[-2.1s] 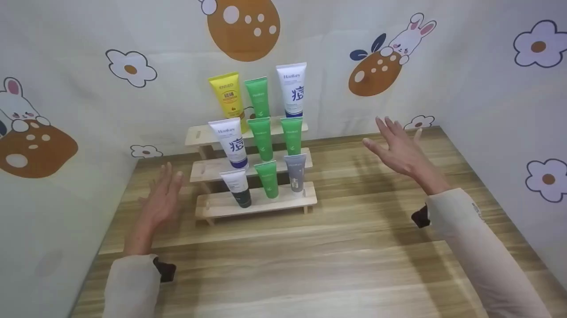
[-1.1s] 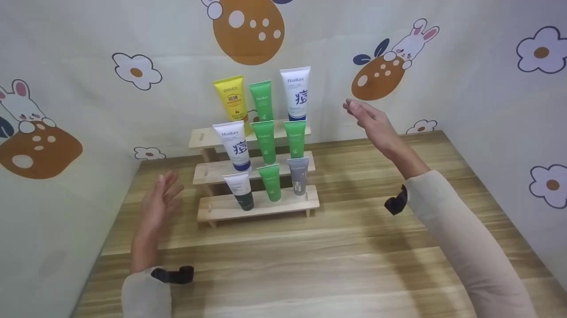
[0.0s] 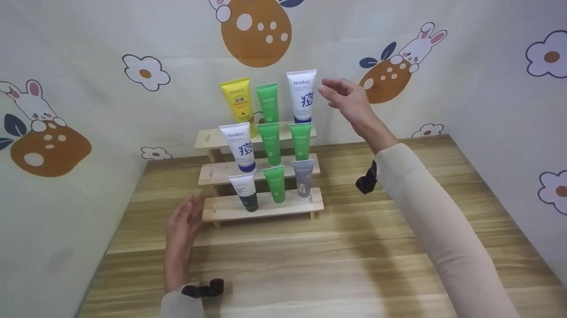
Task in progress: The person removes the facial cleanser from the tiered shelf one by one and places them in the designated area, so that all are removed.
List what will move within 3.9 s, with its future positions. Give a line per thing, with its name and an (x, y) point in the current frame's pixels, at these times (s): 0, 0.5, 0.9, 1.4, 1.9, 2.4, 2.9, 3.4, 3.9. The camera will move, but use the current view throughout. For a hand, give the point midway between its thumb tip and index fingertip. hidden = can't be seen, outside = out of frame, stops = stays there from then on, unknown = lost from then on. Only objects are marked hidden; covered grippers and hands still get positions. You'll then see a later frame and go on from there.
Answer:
white tube with blue band: (303, 98) (303, 98) (302, 98) (303, 97) (318, 94) (338, 98) (346, 111) (344, 126) (346, 140)
left hand: (188, 201) (199, 211) (202, 213) stops
right hand: (317, 87) (306, 83) (304, 89) (303, 90) (318, 83) (339, 87) (347, 100) (344, 115) (346, 129)

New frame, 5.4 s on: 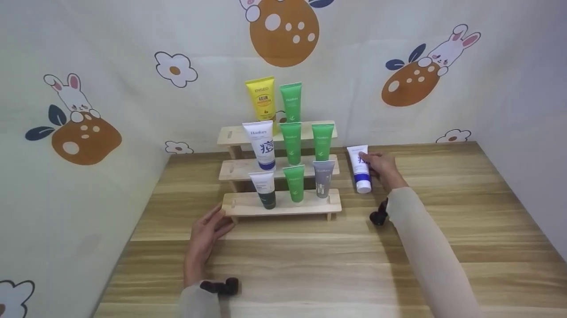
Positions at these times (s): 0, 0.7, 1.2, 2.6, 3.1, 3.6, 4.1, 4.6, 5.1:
green tube with white cap: (291, 105) (291, 105) (291, 105) (291, 105) (291, 105) (291, 105) (292, 105) (307, 98) (327, 93)
right hand: (360, 158) (368, 154) (366, 129) (315, 93) (306, 89) (295, 92) (293, 95) (307, 83) (330, 74)

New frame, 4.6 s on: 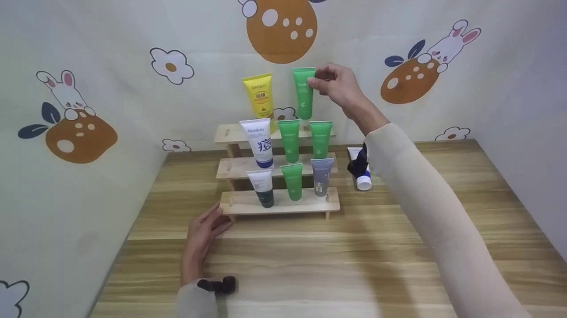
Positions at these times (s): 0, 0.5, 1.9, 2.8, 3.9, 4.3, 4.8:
green tube with white cap: (305, 95) (326, 90) (373, 121) (384, 147) (378, 164) stops
right hand: (305, 80) (329, 71) (374, 102) (383, 130) (378, 149) (378, 154) (379, 156)

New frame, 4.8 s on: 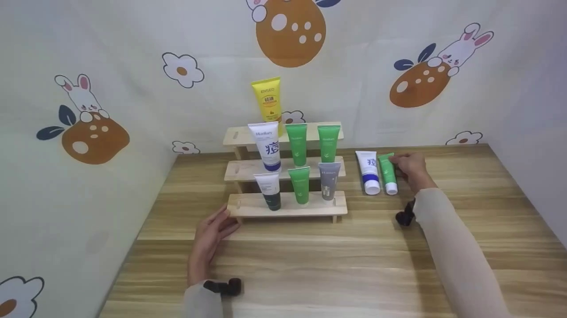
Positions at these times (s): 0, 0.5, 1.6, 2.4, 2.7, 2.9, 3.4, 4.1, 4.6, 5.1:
yellow tube: (269, 105) (269, 105) (269, 105) (269, 105) (269, 105) (269, 105) (269, 105) (271, 105) (276, 104) (298, 95)
right hand: (387, 160) (395, 154) (347, 104) (304, 85) (293, 84) (287, 85) (276, 90) (269, 95) (273, 90) (295, 80)

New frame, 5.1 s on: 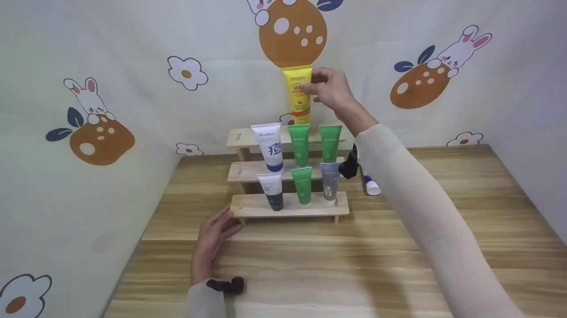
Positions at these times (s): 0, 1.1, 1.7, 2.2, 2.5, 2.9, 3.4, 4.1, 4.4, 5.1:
yellow tube: (299, 97) (363, 105) (391, 126) (407, 143) (412, 152) (412, 163) (411, 166) stops
right hand: (297, 82) (362, 90) (389, 111) (406, 126) (412, 137) (413, 148) (410, 153) (410, 157) (416, 150) (390, 132)

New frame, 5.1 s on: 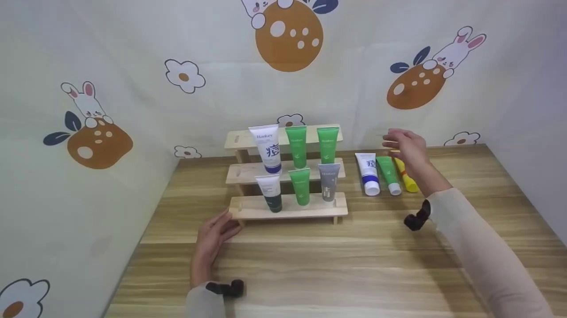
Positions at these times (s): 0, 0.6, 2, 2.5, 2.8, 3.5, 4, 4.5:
green tube with white cap: (328, 147) (328, 147) (328, 146) (334, 145) (344, 145) (372, 149) (397, 148) (417, 149)
right hand: (387, 132) (355, 131) (327, 140) (335, 138) (345, 136) (373, 137) (399, 135) (418, 132)

